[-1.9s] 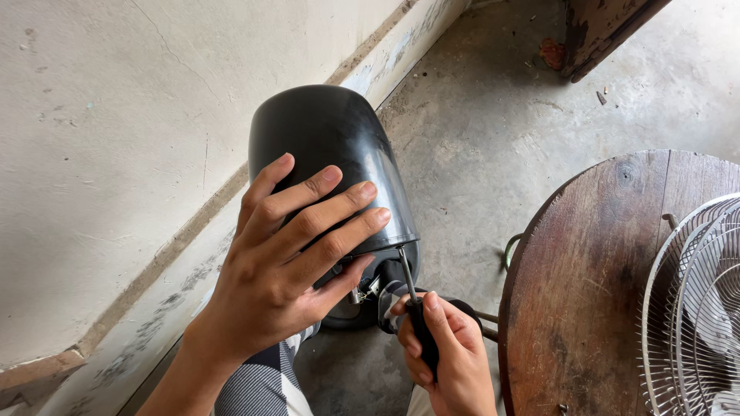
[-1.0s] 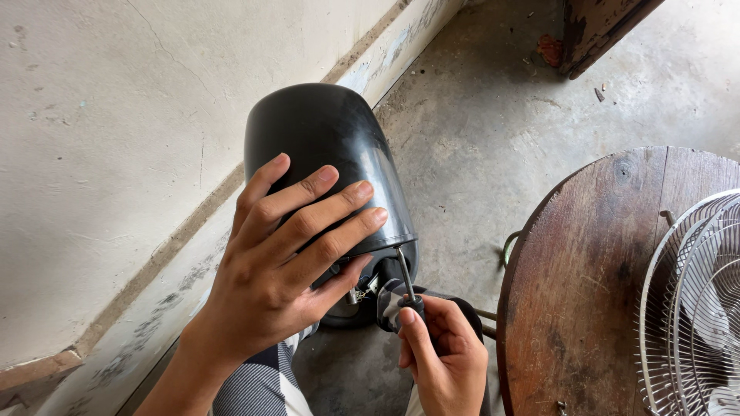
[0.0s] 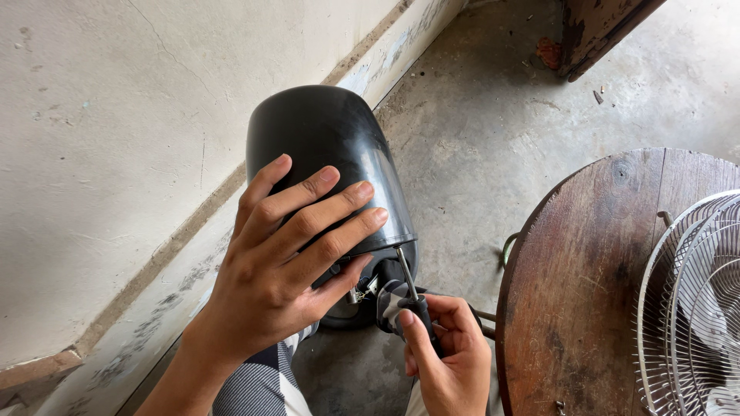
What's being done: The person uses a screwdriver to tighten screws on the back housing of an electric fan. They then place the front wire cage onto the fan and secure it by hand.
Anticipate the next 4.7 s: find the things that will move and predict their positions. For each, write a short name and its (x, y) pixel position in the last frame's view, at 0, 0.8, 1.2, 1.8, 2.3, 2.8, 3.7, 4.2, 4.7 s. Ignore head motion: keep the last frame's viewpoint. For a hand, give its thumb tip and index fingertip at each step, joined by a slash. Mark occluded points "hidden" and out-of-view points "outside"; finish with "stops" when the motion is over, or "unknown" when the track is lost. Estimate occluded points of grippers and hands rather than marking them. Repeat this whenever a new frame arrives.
right hand: (407, 313)/(413, 302) (429, 304)/(396, 300) (402, 311)/(415, 297) (420, 304)/(401, 296) (435, 295)/(395, 318) (407, 314)/(415, 300) (430, 302)/(400, 299) (433, 297)/(400, 311) (433, 291)/(405, 317)

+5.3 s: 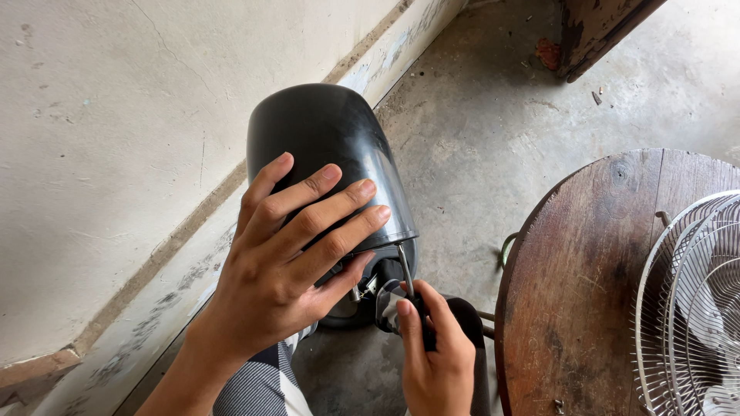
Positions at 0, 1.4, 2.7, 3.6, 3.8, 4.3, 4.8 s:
right hand: (402, 303)/(416, 280) (429, 286)/(402, 296) (403, 303)/(417, 288) (400, 316)/(425, 299) (405, 311)/(424, 299) (412, 314)/(413, 297) (425, 300)/(398, 294)

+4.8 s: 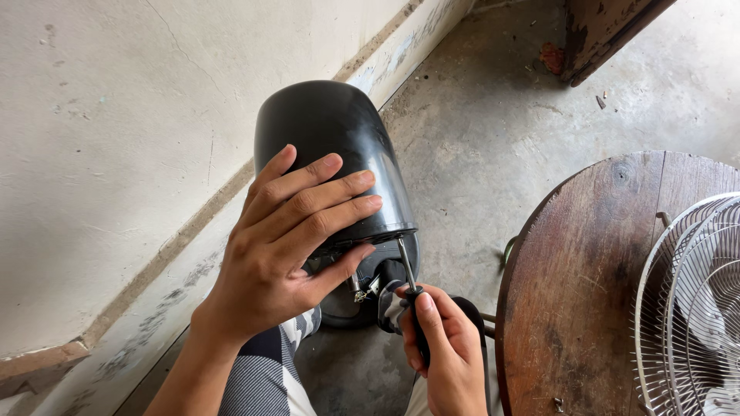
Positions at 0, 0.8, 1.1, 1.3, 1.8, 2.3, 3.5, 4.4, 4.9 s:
black-handled screwdriver: (415, 298) (407, 299) (401, 293) (402, 290) (403, 290) (404, 293) (413, 297) stops
left hand: (373, 250)/(375, 212) (371, 254)/(372, 217) (374, 244)/(368, 202) (376, 247)/(389, 199) (371, 245)/(390, 204) (375, 246)/(393, 207) stops
right hand: (427, 295)/(400, 290) (423, 288)/(392, 305) (418, 293)/(392, 286) (398, 298)/(403, 281) (405, 297)/(401, 276) (420, 295)/(389, 288) (401, 305)/(418, 293) (426, 296)/(395, 298) (403, 306)/(408, 299)

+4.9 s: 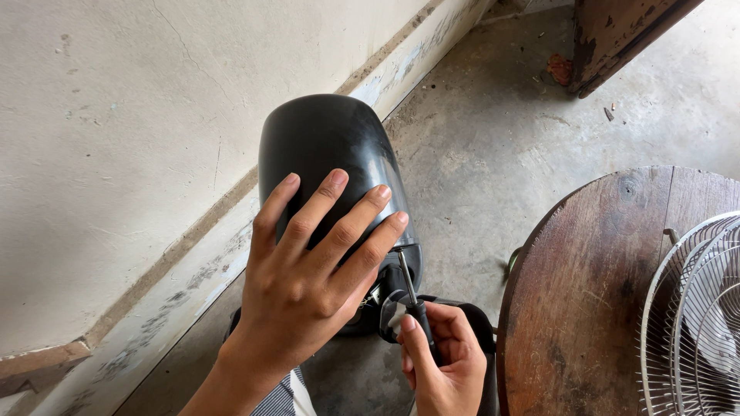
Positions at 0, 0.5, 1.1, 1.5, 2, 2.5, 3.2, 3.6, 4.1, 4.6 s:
left hand: (382, 253)/(402, 221) (383, 255)/(402, 223) (385, 256)/(401, 226) (385, 255)/(400, 227) (385, 258)/(401, 221) (382, 252)/(402, 220) (391, 265)/(397, 220) (353, 336)/(336, 337) (394, 307)/(402, 300) (414, 302)/(428, 294)
right hand: (406, 318)/(411, 311) (413, 318)/(401, 307) (426, 314)/(394, 322) (429, 307)/(404, 327) (428, 306)/(383, 313) (406, 318)/(404, 308) (406, 322)/(425, 301) (419, 314)/(418, 303) (430, 315)/(420, 303) (445, 305)/(412, 287)

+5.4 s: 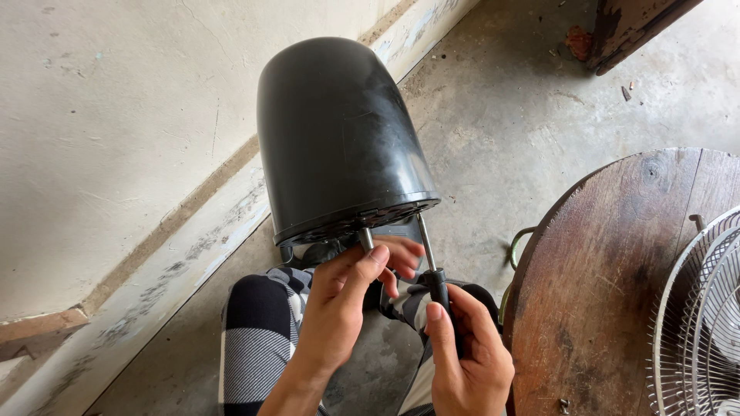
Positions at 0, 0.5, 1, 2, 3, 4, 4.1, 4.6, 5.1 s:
black-handled screwdriver: (436, 278) (433, 279) (433, 278) (425, 280) (421, 287) (460, 244) (462, 235) (448, 220) (447, 223)
black electric fan body with motor housing: (342, 142) (336, 144) (335, 144) (336, 144) (334, 146) (321, 150) (325, 152) (334, 142) (334, 141)
left hand: (375, 249)/(406, 267) (372, 250)/(383, 290) (374, 252)/(381, 288) (371, 255)/(381, 291) (368, 260)/(398, 275) (355, 248)/(277, 211) (353, 240)/(285, 177) (305, 222)/(289, 157) (297, 220)/(285, 163)
right hand: (434, 309)/(444, 288) (439, 304)/(437, 284) (451, 297)/(422, 289) (442, 288)/(411, 298) (434, 296)/(409, 295) (432, 242)/(442, 236) (432, 234)/(441, 217) (417, 215)/(425, 189) (415, 215)/(423, 190)

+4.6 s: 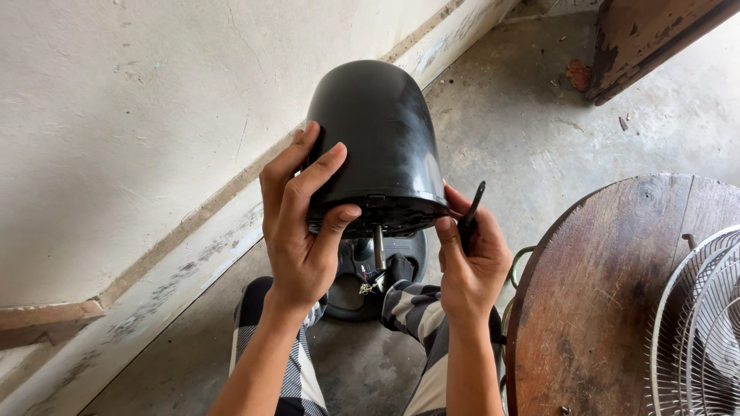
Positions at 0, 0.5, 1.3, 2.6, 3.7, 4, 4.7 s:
black-handled screwdriver: (468, 222) (468, 225) (440, 288) stops
left hand: (353, 211)/(342, 154) (346, 209)/(336, 159) (357, 221)/(338, 163) (362, 224)/(343, 168) (363, 223)/(344, 169) (361, 220)/(343, 168) (361, 216)/(345, 168)
right hand: (441, 216)/(448, 193) (438, 217)/(446, 195) (431, 298)/(446, 271) (433, 289)/(448, 266) (459, 285)/(437, 261) (466, 282)/(438, 262) (443, 293)/(442, 280)

